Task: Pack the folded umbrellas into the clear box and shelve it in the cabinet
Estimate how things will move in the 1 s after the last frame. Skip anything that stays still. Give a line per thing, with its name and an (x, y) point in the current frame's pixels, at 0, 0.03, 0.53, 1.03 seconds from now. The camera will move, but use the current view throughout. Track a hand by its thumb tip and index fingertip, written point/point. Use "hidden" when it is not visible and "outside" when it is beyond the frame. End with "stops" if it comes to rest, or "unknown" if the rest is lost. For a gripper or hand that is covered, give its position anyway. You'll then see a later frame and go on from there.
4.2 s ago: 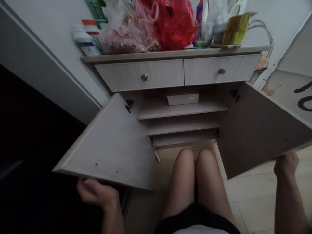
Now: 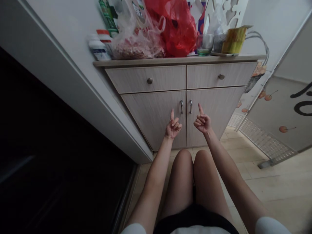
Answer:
left cabinet door: (157, 119) (157, 119) (157, 119) (158, 126)
right cabinet door: (212, 115) (212, 115) (212, 115) (220, 119)
left hand: (174, 116)/(174, 109) (175, 115)/(176, 109) (185, 112)/(184, 110) (175, 129)/(175, 130)
right hand: (199, 114)/(197, 105) (198, 113)/(196, 105) (188, 108)/(188, 109) (206, 124)/(206, 128)

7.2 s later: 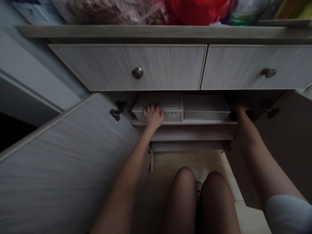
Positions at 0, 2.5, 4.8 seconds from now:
left cabinet door: (68, 172) (119, 176) (154, 127)
right cabinet door: (278, 146) hidden (231, 127)
white box case: (159, 107) (158, 125) (158, 125)
left hand: (163, 109)/(159, 104) outside/(88, 216) (192, 117)/(187, 111)

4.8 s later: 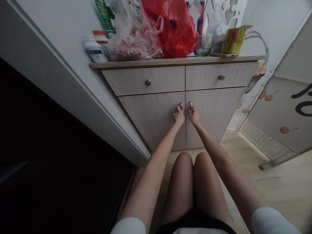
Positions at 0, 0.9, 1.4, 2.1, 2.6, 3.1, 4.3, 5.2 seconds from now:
left cabinet door: (156, 120) (156, 124) (156, 124) (156, 122) (156, 126) (149, 134) (104, 152) (103, 151)
right cabinet door: (212, 116) (213, 120) (213, 120) (212, 117) (215, 120) (232, 127) (266, 134) (266, 130)
left hand: (183, 111)/(180, 108) (158, 114)/(172, 127) unknown
right hand: (188, 109)/(189, 108) (216, 109)/(209, 123) (205, 109)/(202, 122) (192, 106)/(191, 108) (195, 117)/(196, 120) (234, 140)/(230, 139) outside (208, 106)/(208, 106)

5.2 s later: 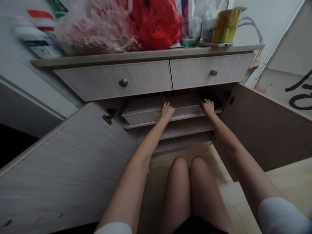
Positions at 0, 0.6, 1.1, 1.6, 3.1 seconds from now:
clear plastic box: (185, 105) (192, 135) (186, 155) stops
left hand: (173, 110)/(174, 113) (173, 145)/(175, 144) (166, 166)/(166, 161) (162, 156)/(164, 149) (161, 156)/(164, 149)
right hand: (201, 106)/(201, 106) (215, 140)/(214, 140) (211, 159)/(210, 160) (207, 122)/(209, 117) (201, 142)/(193, 139)

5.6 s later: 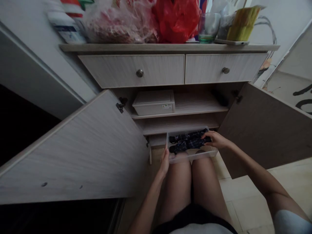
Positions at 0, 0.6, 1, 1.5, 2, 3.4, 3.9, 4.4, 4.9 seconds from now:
clear plastic box: (191, 144) (191, 144) (192, 144) (191, 144) (192, 144) (193, 145) (195, 144) (196, 145) (214, 128)
white box case: (154, 103) (154, 103) (154, 103) (154, 103) (154, 103) (154, 102) (157, 105) (161, 107) (160, 124)
black patterned folded umbrella: (188, 136) (188, 136) (188, 136) (188, 136) (188, 136) (190, 137) (193, 136) (193, 136) (214, 120)
navy plaid folded umbrella: (190, 145) (190, 145) (190, 145) (190, 145) (190, 145) (192, 144) (194, 144) (194, 144) (213, 126)
blue folded umbrella: (220, 98) (220, 98) (218, 97) (217, 100) (199, 125) (194, 151) (196, 151) (197, 152) (214, 133)
left hand: (168, 146)/(167, 142) (169, 146)/(169, 142) (169, 146)/(169, 143) (167, 146)/(168, 144) (168, 147)/(169, 143) (141, 112)/(137, 112) unknown
right hand: (205, 144)/(201, 140) (212, 109)/(212, 105) (219, 104)/(221, 101) (216, 104)/(220, 103) (213, 130)/(209, 125) (212, 137)/(208, 134) (214, 137)/(209, 133) (216, 136)/(211, 134) (235, 125)/(231, 124)

